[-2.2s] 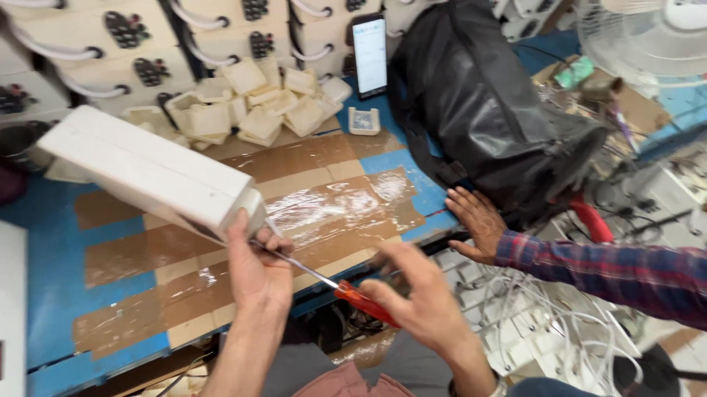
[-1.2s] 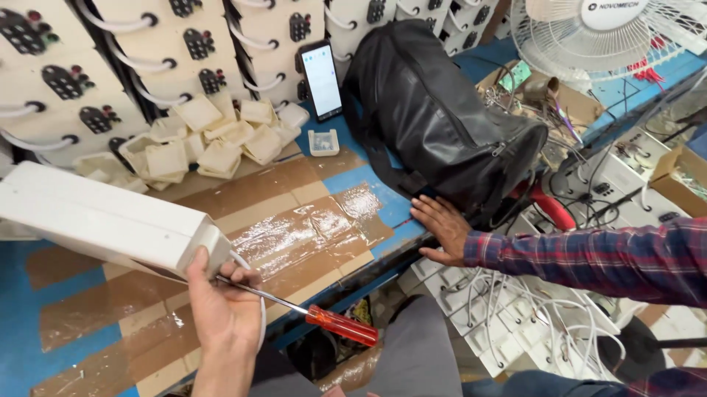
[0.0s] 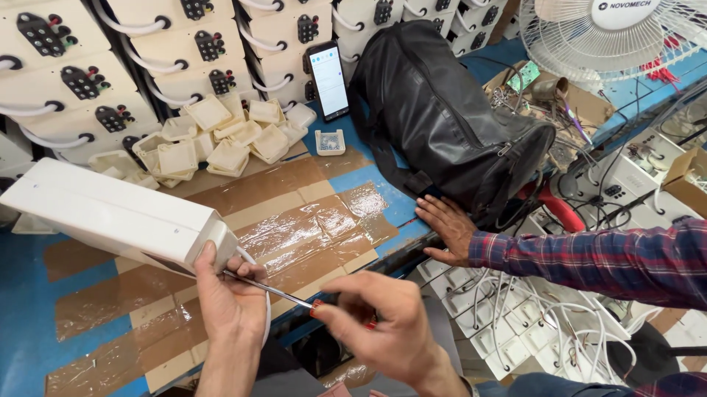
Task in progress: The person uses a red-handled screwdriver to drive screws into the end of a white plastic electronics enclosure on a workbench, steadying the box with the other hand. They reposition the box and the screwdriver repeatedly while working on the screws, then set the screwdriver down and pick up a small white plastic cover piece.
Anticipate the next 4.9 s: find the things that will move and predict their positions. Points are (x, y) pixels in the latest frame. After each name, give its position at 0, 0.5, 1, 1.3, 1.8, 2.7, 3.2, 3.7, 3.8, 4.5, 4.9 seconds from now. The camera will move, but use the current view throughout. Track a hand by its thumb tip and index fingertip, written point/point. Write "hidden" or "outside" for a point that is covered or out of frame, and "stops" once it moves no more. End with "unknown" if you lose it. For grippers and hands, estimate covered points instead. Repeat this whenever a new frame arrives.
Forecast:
white electronics enclosure: (116, 218) (120, 216) (122, 218) (119, 214) (115, 223) (107, 226) (119, 220) (130, 213) (135, 213) (145, 222) (141, 217)
right hand: (324, 312)/(329, 289) (355, 278)/(364, 255) (474, 217)/(501, 196) (471, 211)/(510, 193) (398, 232)/(418, 207) (350, 254)/(368, 212) (452, 183)/(466, 175) (462, 177)/(552, 155) (454, 180)/(541, 155) (372, 253)/(378, 217) (392, 221)/(411, 188)

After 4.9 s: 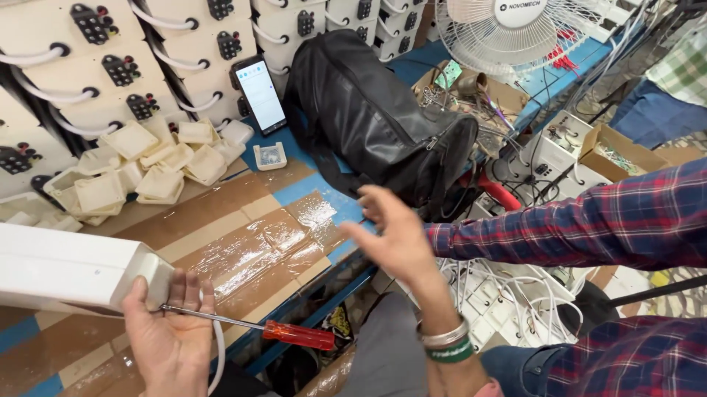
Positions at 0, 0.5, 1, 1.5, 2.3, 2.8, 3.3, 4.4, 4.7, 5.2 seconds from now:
red-handled screwdriver: (268, 329) (270, 330) (273, 337) (273, 333) (275, 335) (283, 334) (349, 258) (326, 294) (342, 283) (333, 278)
white electronics enclosure: (61, 268) (42, 268) (46, 279) (31, 273) (65, 278) (38, 281) (3, 290) outside stops
small white plastic cover: (154, 279) (150, 277) (157, 290) (154, 287) (165, 288) (160, 290) (143, 290) (113, 306) stops
left hand: (139, 280)/(166, 275) (142, 277)/(169, 275) (147, 288)/(172, 287) (143, 287)/(168, 285) (148, 286)/(175, 291) (151, 287)/(173, 283) (151, 288)/(175, 279) (212, 269)/(228, 259) (207, 284)/(224, 276) outside
right hand: (339, 231)/(355, 194) (398, 177)/(421, 156) (383, 249)/(373, 213) (382, 250)/(368, 211) (361, 276)/(345, 244) (371, 264)/(357, 232) (360, 267)/(353, 263) (338, 300)/(331, 287) (355, 288)/(348, 278) (342, 282)/(339, 271)

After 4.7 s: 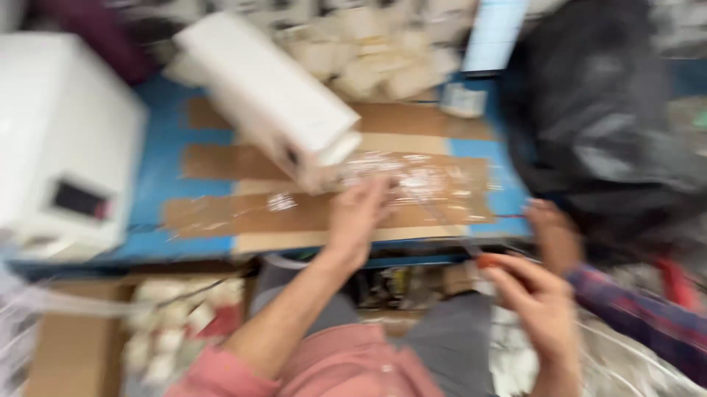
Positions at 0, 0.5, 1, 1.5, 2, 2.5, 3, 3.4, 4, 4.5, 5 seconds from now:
red-handled screwdriver: (479, 259) (464, 248) (458, 248) (457, 225) (446, 216) (447, 215) (452, 220) (450, 219) (450, 218) (446, 220) (443, 216)
white electronics enclosure: (268, 99) (268, 99) (268, 99) (289, 101) (281, 103) (283, 102) (281, 100) (281, 103) stops
small white plastic cover: (339, 149) (339, 149) (339, 149) (360, 153) (345, 159) (348, 157) (350, 157) (349, 159) (348, 157) stops
left hand: (376, 183)/(389, 184) (219, 202)/(215, 196) (239, 201)/(243, 196) (356, 150)/(356, 151) (357, 149)/(355, 152) (361, 149)/(360, 150) (364, 151)/(359, 150) (364, 151)/(359, 150) (363, 150)/(360, 151) (362, 150)/(358, 150) (357, 149)/(354, 149)
right hand: (493, 272)/(487, 259) (474, 257)/(472, 246) (465, 261)/(468, 243) (464, 245)/(466, 216) (455, 226)/(448, 206) (446, 229)/(452, 202) (458, 233)/(453, 218) (468, 239)/(465, 215) (469, 233)/(460, 221) (468, 228)/(456, 218) (457, 231)/(458, 206)

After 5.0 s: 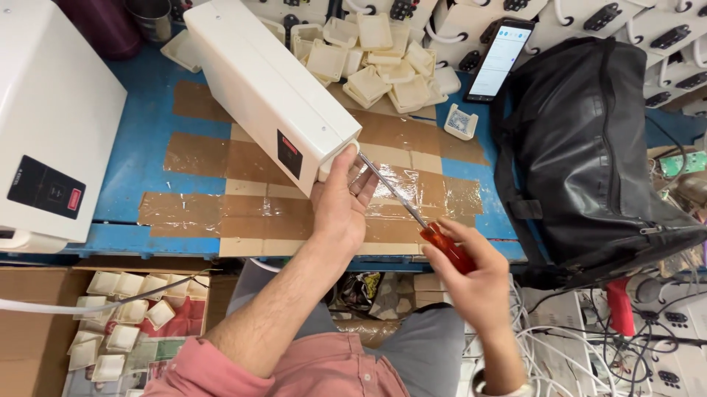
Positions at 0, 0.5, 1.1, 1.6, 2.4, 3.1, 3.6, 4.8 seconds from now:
white electronics enclosure: (272, 94) (273, 95) (268, 92) (269, 93) (254, 82) (266, 77) (264, 89) (264, 89)
left hand: (350, 151)/(345, 150) (351, 152)/(348, 152) (349, 149)/(346, 149) (350, 151)/(347, 152) (335, 155)/(332, 152) (343, 151)/(340, 147) stops
right hand: (441, 247)/(445, 222) (428, 247)/(441, 219) (425, 243)/(435, 218) (428, 243)/(436, 219) (438, 237)/(430, 218) (462, 239)/(437, 229) (438, 239)/(449, 220) (437, 244)/(438, 227)

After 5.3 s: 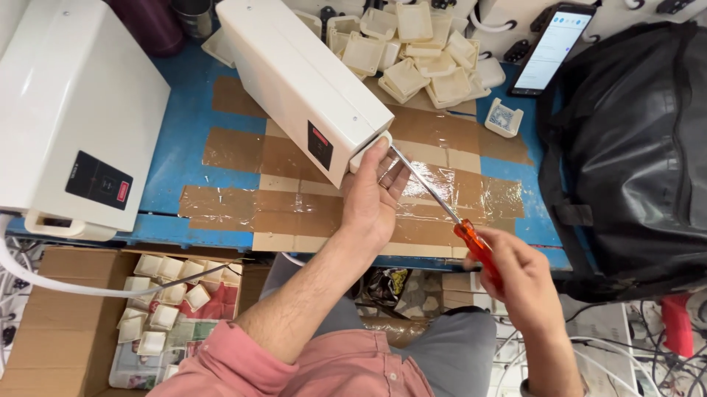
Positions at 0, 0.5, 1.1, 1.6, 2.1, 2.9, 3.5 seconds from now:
red-handled screwdriver: (463, 228) (457, 233) (458, 235) (457, 237) (460, 235) (482, 280) (486, 291)
small white plastic cover: (368, 151) (368, 152) (366, 152) (369, 151) (371, 153) (418, 172) (416, 176)
left hand: (382, 145)/(379, 144) (382, 146)/(381, 144) (382, 145)/(382, 143) (383, 145)/(380, 143) (385, 145)/(380, 144) (441, 180)/(409, 164) (460, 193)/(461, 172)
right hand: (486, 245)/(479, 231) (490, 249)/(473, 237) (471, 242)/(455, 233) (477, 247)/(464, 229) (464, 250)/(476, 221) (481, 297)/(476, 280) (486, 310)/(478, 289)

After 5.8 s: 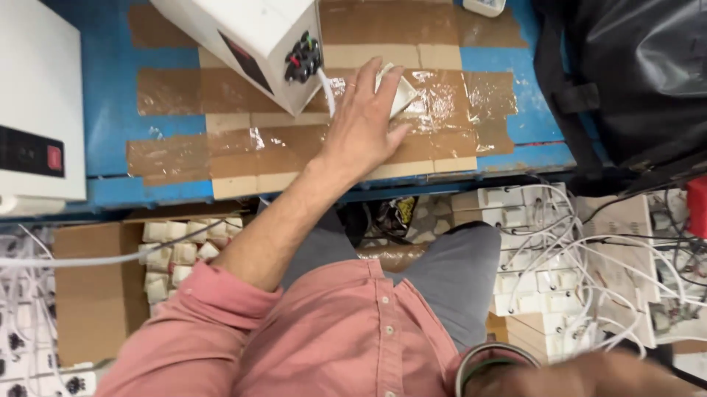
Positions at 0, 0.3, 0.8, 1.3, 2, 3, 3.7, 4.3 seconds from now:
red-handled screwdriver: hidden (490, 110) (465, 68) (461, 113) stops
small white plastic cover: (397, 92) (408, 94) (434, 86) (451, 121) (441, 121) (435, 126) (424, 120) (419, 128)
small white tray of screws: (484, 6) (484, 6) (484, 6) (537, 11) (540, 37) (533, 37) stops
left hand: (404, 128)/(393, 72) (408, 116)/(400, 62) (425, 113)/(418, 73) (443, 150)/(434, 104) (438, 149)/(427, 104) (434, 148)/(421, 103) (433, 144)/(415, 102) (293, 211)/(293, 194)

